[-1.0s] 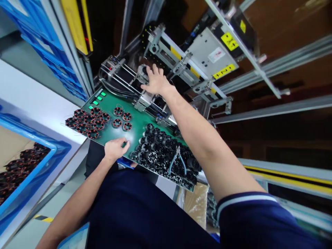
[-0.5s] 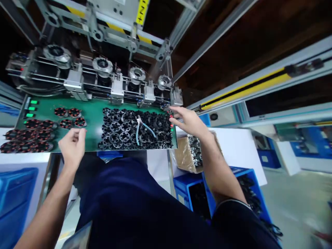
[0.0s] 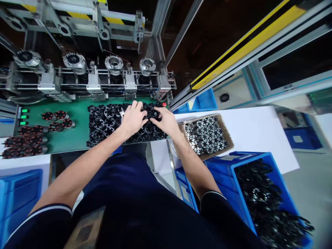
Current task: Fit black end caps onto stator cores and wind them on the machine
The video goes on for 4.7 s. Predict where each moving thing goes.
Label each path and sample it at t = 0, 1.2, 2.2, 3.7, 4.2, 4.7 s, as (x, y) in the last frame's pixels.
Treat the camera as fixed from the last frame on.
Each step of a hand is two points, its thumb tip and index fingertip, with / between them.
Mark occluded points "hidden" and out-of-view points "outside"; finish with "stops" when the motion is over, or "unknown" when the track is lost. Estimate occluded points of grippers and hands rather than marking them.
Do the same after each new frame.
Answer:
unwound stator core with black caps: (155, 114) (128, 80) (105, 117) (133, 71) (133, 69) (153, 55)
unwound stator core with black caps: (143, 111) (86, 77) (77, 113) (91, 74) (90, 78) hidden
left hand: (146, 120)/(145, 116) (91, 80)/(83, 75) (70, 112)/(95, 108) (99, 83)/(93, 73) (99, 87)/(93, 75) unknown
right hand: (150, 119)/(151, 109) (121, 84)/(128, 76) (113, 124)/(105, 100) (124, 81)/(131, 71) (124, 79)/(131, 66) (143, 62)/(150, 48)

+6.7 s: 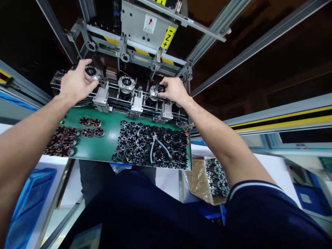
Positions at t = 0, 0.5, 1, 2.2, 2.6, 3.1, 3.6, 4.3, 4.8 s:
blue-handled cutting pliers: (156, 143) (156, 143) (156, 143) (156, 143) (156, 143) (156, 143) (157, 142) (170, 156) (106, 215)
copper-wound stator: (99, 132) (99, 132) (99, 132) (99, 132) (99, 131) (91, 139) (100, 175) (103, 196) (93, 211)
right hand: (157, 93)/(159, 85) (159, 96)/(155, 85) (155, 106)/(159, 85) (194, 149)/(193, 141) (183, 150)/(186, 147) (189, 152)/(189, 145) (159, 142)/(157, 139) (175, 152)/(176, 149) (90, 220)/(92, 206)

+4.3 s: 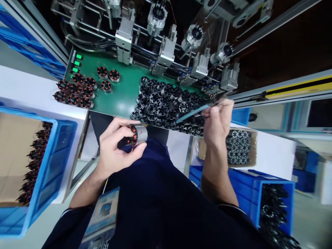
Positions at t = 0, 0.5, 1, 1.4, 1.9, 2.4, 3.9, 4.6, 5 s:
blue-handled cutting pliers: (205, 107) (149, 141) (189, 139) (196, 130) (166, 128) (150, 154) (152, 140) (148, 140) (142, 145)
copper-wound stator: (136, 134) (124, 149) (151, 135) (160, 137) (146, 139) (136, 140) (127, 136) outside (12, 210)
left hand: (147, 143)/(135, 141) (136, 156)/(124, 153) (158, 146)/(152, 142) (160, 142)/(158, 142) unknown
right hand: (212, 104)/(209, 104) (130, 147)/(126, 141) (170, 154)/(168, 153) (182, 146)/(180, 148) (157, 138)/(153, 140) (148, 160)/(142, 145) (149, 143)/(146, 139) (145, 144)/(145, 139) (139, 149)/(139, 144)

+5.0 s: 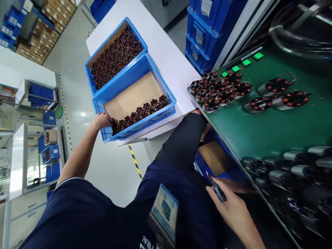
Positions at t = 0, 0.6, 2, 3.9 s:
blue-handled cutting pliers: (216, 188) (216, 192) outside (274, 246)
copper-wound stator: (258, 104) (258, 104) (274, 174) hidden
left hand: (117, 123)/(112, 122) (190, 114)/(195, 96) (284, 201)/(269, 187) unknown
right hand: (208, 187)/(208, 180) (210, 191)/(207, 180) outside (258, 237)/(258, 234)

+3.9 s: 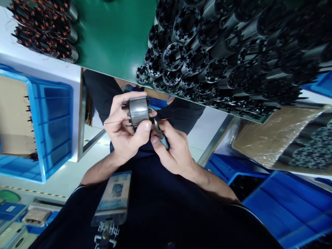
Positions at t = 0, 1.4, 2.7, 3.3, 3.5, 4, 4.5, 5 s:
blue-handled cutting pliers: (159, 133) (156, 120) (222, 124) (194, 108) (202, 107) (229, 112) (158, 135) (155, 132)
copper-wound stator: outside outside (138, 120) (142, 117) (133, 103) (137, 108) (136, 110) (135, 111)
right hand: (152, 138)/(148, 137) (147, 127)/(150, 121) (164, 131)/(157, 111) (148, 132)/(157, 126) (164, 139)/(165, 133) (184, 130)/(186, 133) (150, 139)/(144, 132) (144, 136)/(141, 136)

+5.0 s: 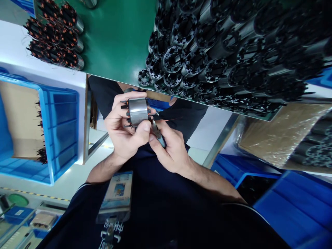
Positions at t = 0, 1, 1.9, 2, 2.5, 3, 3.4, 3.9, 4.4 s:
blue-handled cutting pliers: (158, 132) (159, 122) (150, 132) (152, 138) (176, 136) (222, 120) (231, 133) (222, 122) (190, 111)
copper-wound stator: (137, 112) (17, 144) hidden hidden hidden hidden hidden hidden hidden
copper-wound stator: (89, 3) (89, 3) (89, 3) (89, 3) (111, 17) (144, 120) (155, 119) (156, 119) (151, 113)
left hand: (152, 120)/(148, 109) (26, 141)/(23, 145) (40, 51)/(23, 27) (78, 10)/outside (124, 34)/(112, 40) (154, 146)/(142, 131) (171, 135)/(164, 128) (166, 133)/(166, 127) (155, 122)/(157, 116)
right hand: (147, 136)/(144, 136) (148, 128)/(151, 123) (139, 139)/(139, 134) (142, 145)/(141, 140) (165, 135)/(158, 131) (175, 124)/(169, 113) (173, 135)/(170, 125) (169, 133)/(168, 128) (161, 129)/(163, 128)

